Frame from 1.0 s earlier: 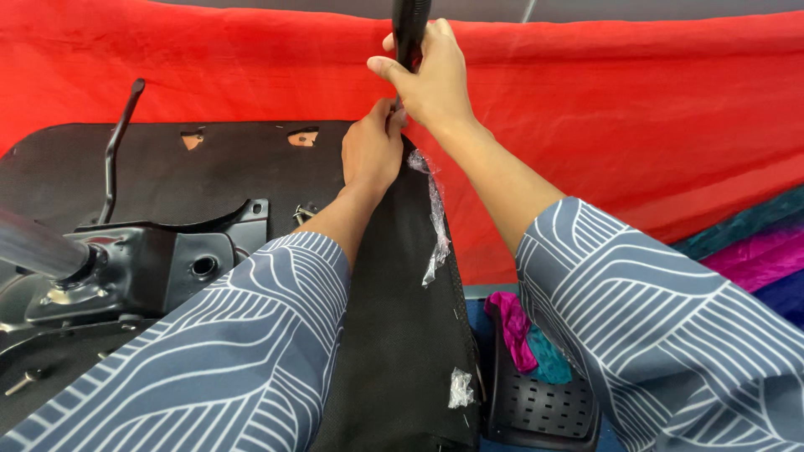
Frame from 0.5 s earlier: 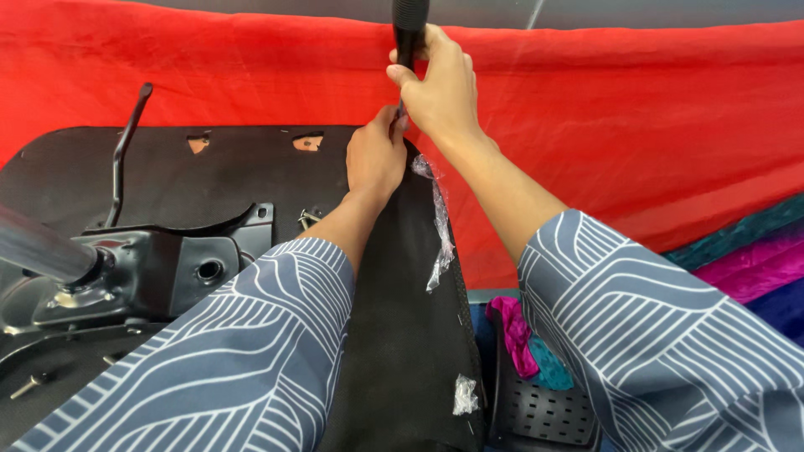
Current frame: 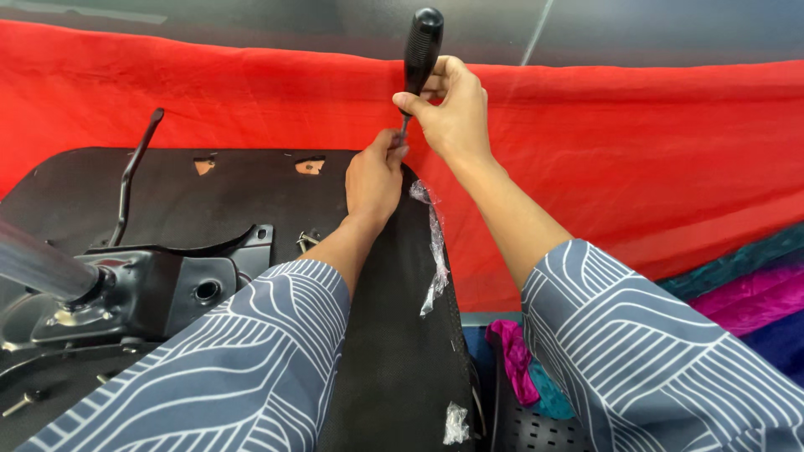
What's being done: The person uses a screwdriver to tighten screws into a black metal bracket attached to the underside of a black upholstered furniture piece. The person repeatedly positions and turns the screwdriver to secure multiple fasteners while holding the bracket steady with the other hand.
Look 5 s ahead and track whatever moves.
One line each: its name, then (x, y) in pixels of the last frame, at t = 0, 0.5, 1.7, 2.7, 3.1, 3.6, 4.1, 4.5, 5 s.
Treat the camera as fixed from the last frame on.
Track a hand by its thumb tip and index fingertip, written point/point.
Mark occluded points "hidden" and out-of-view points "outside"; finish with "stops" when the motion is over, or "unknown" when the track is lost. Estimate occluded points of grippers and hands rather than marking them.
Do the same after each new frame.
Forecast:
black-handled screwdriver: (417, 73) (436, 77) (414, 80) (420, 72) (424, 73) (398, 66) (392, 67) (401, 64) (409, 64)
left hand: (403, 142)/(401, 134) (405, 155)/(403, 147) (410, 163)/(404, 147) (399, 144)/(398, 136) (399, 138)/(404, 138) (393, 132)/(394, 124) (390, 135)/(394, 129) (400, 134)/(395, 131) (403, 138)/(401, 138)
right hand: (398, 97)/(417, 75) (420, 97)/(432, 72) (407, 96)/(415, 82) (390, 91)/(417, 79) (407, 87)/(425, 70) (384, 91)/(404, 60) (376, 82)/(394, 76) (383, 79)/(407, 76) (387, 74)/(419, 57)

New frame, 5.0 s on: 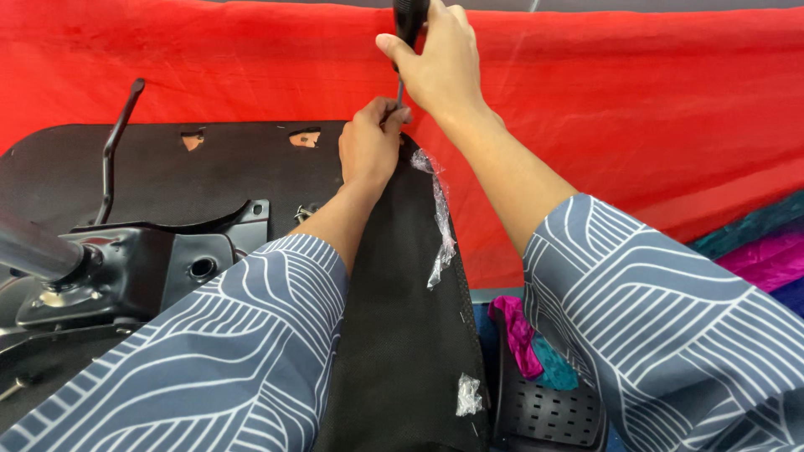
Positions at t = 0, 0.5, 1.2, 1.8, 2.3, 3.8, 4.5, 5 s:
black-handled screwdriver: (407, 28) (414, 26) (411, 32) (435, 34) (417, 34) (401, 31) (399, 22) (419, 20)
left hand: (402, 111)/(399, 110) (401, 112)/(402, 112) (402, 108)/(403, 94) (407, 113)/(413, 103) (402, 114)/(404, 103) (400, 103)/(397, 90) (393, 109)/(399, 96) (398, 107)/(405, 103)
right hand: (383, 39)/(418, 19) (386, 38)/(413, 21) (399, 59)/(419, 23) (410, 53)/(438, 34) (392, 63)/(424, 39) (389, 59)/(403, 24) (390, 50)/(402, 21) (403, 43)/(423, 14)

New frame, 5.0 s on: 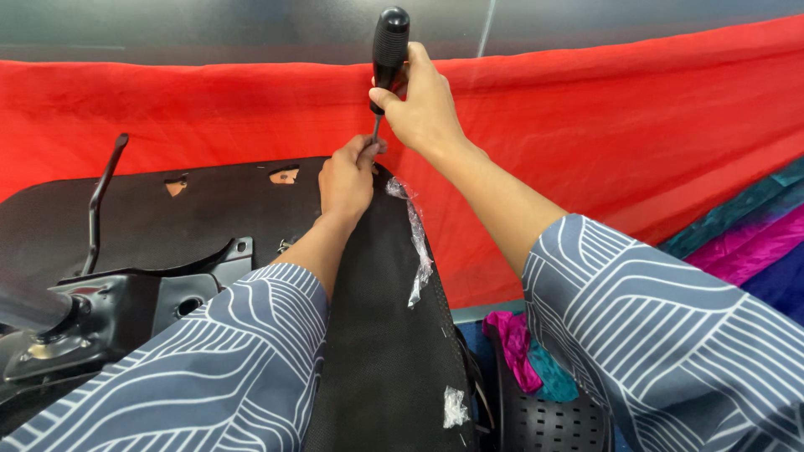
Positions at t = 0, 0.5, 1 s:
right hand: (373, 92)/(389, 65) (367, 89)/(377, 57) (370, 78)/(383, 50)

